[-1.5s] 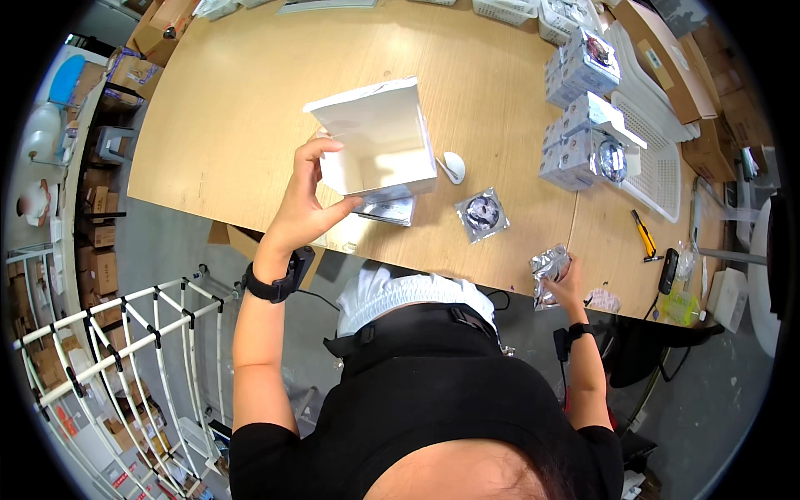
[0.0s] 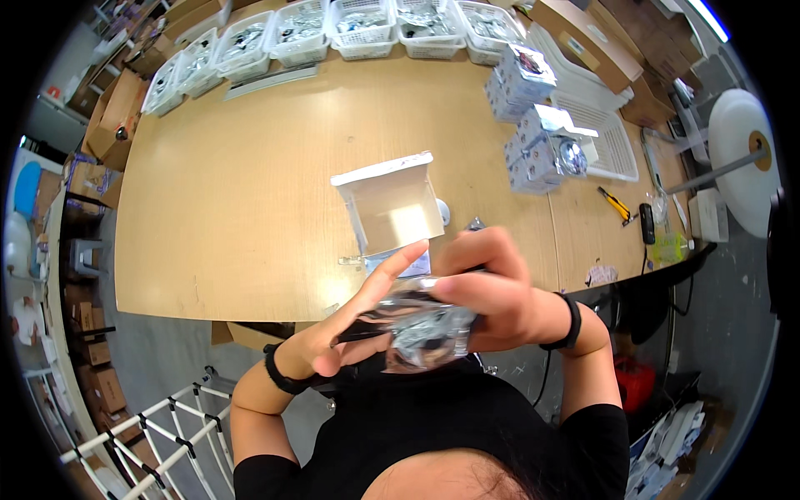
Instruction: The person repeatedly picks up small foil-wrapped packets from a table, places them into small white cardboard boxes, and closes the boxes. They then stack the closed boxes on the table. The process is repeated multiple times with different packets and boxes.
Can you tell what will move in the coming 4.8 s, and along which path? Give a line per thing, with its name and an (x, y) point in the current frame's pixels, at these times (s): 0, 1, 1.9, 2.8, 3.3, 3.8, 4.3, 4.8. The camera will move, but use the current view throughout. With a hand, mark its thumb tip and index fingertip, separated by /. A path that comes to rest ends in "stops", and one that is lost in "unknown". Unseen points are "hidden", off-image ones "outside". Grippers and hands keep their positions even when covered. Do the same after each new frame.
bunch of silver foil packets: (412, 327) (395, 269) (382, 229) (392, 211) (392, 211) (392, 211) hidden hidden
foil packet with purple round badge: (475, 226) (475, 226) (475, 226) (473, 240) (473, 247) (491, 247) (385, 222) (391, 217)
left hand: (320, 365)/(419, 249) (372, 292)/(351, 223) (394, 262)/(353, 218) (377, 276)/(314, 195) (358, 294)/(317, 227) (382, 289)/(323, 215) (385, 264)/(354, 225) (384, 260)/(357, 218)
right hand: (423, 325)/(430, 275) (387, 320)/(381, 222) (389, 244)/(367, 202) (471, 259)/(489, 219) (473, 266)/(474, 237) (502, 262)/(494, 219) (418, 227)/(379, 208) (423, 220)/(393, 199)

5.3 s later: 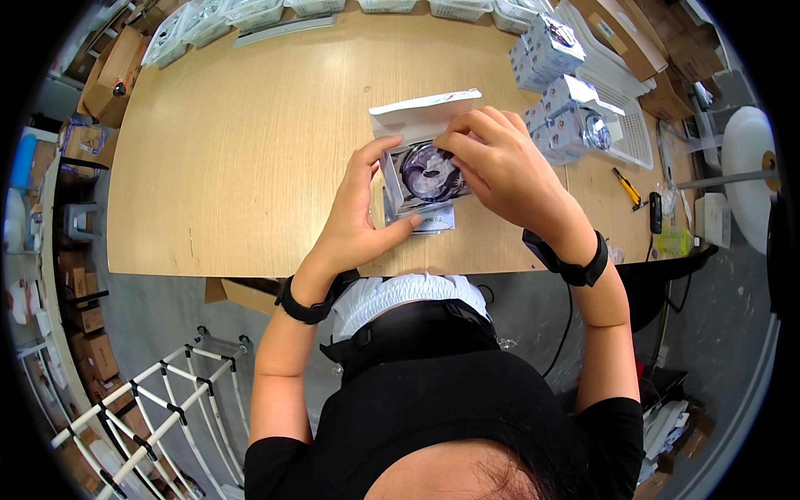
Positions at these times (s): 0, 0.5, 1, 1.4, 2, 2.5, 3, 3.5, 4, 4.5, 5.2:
open white cardboard box: (425, 162) (422, 164) (395, 171) (392, 108) (445, 14) outside outside outside hidden hidden hidden
closed blue patterned box: (432, 220) (432, 220) (416, 221) (412, 162) (448, 62) (463, 47) (473, 50) (473, 50) hidden hidden hidden
foil packet with purple round badge: (430, 174) (427, 175) (403, 180) (398, 112) (447, 13) outside outside hidden hidden hidden hidden
left hand: (416, 216)/(395, 142) (395, 258)/(361, 181) (404, 237)/(402, 213) (403, 184)/(400, 162) (437, 85)/(423, 48) (450, 70)/(443, 39) (400, 105)/(396, 87) (482, 216)/(479, 186) (632, 367)/(635, 359) (649, 398)/(651, 397) (647, 437)/(649, 432)
right hand: (464, 164)/(449, 147) (462, 243)/(490, 176) (414, 246)/(439, 178) unknown

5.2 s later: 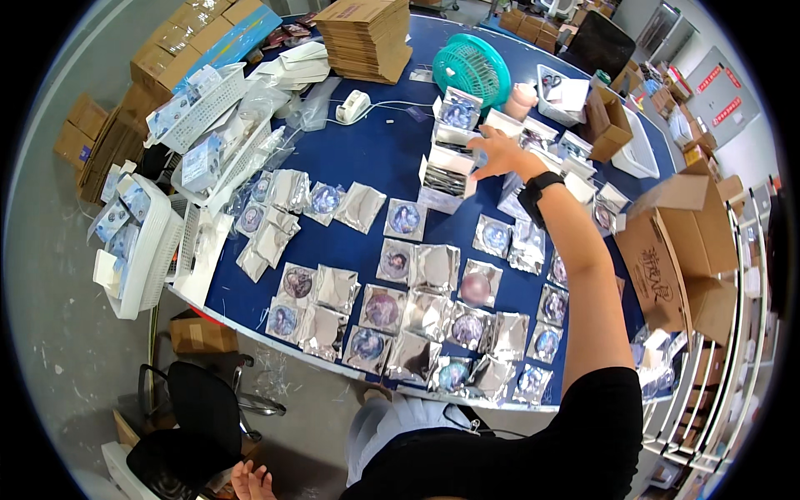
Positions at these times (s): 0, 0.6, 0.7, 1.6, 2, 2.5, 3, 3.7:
pair of open boxes filled with foil packets: (448, 172) (450, 172) (446, 171) (379, 349) (376, 379) (385, 370) (394, 377) (294, 419)
left hand: (252, 474)/(241, 463) (263, 433)/(253, 420) (264, 424)/(253, 410) (327, 327)/(381, 302) (322, 358)/(371, 330) (334, 368)/(382, 339) (329, 343)/(371, 317) (272, 390)/(303, 359)
right hand: (477, 179)/(471, 146) (454, 154)/(461, 154) (454, 153)/(461, 154) (417, 327)/(417, 321) (411, 393)/(417, 385) (424, 381)/(418, 367) (427, 201)/(404, 169) (462, 136)/(464, 129)

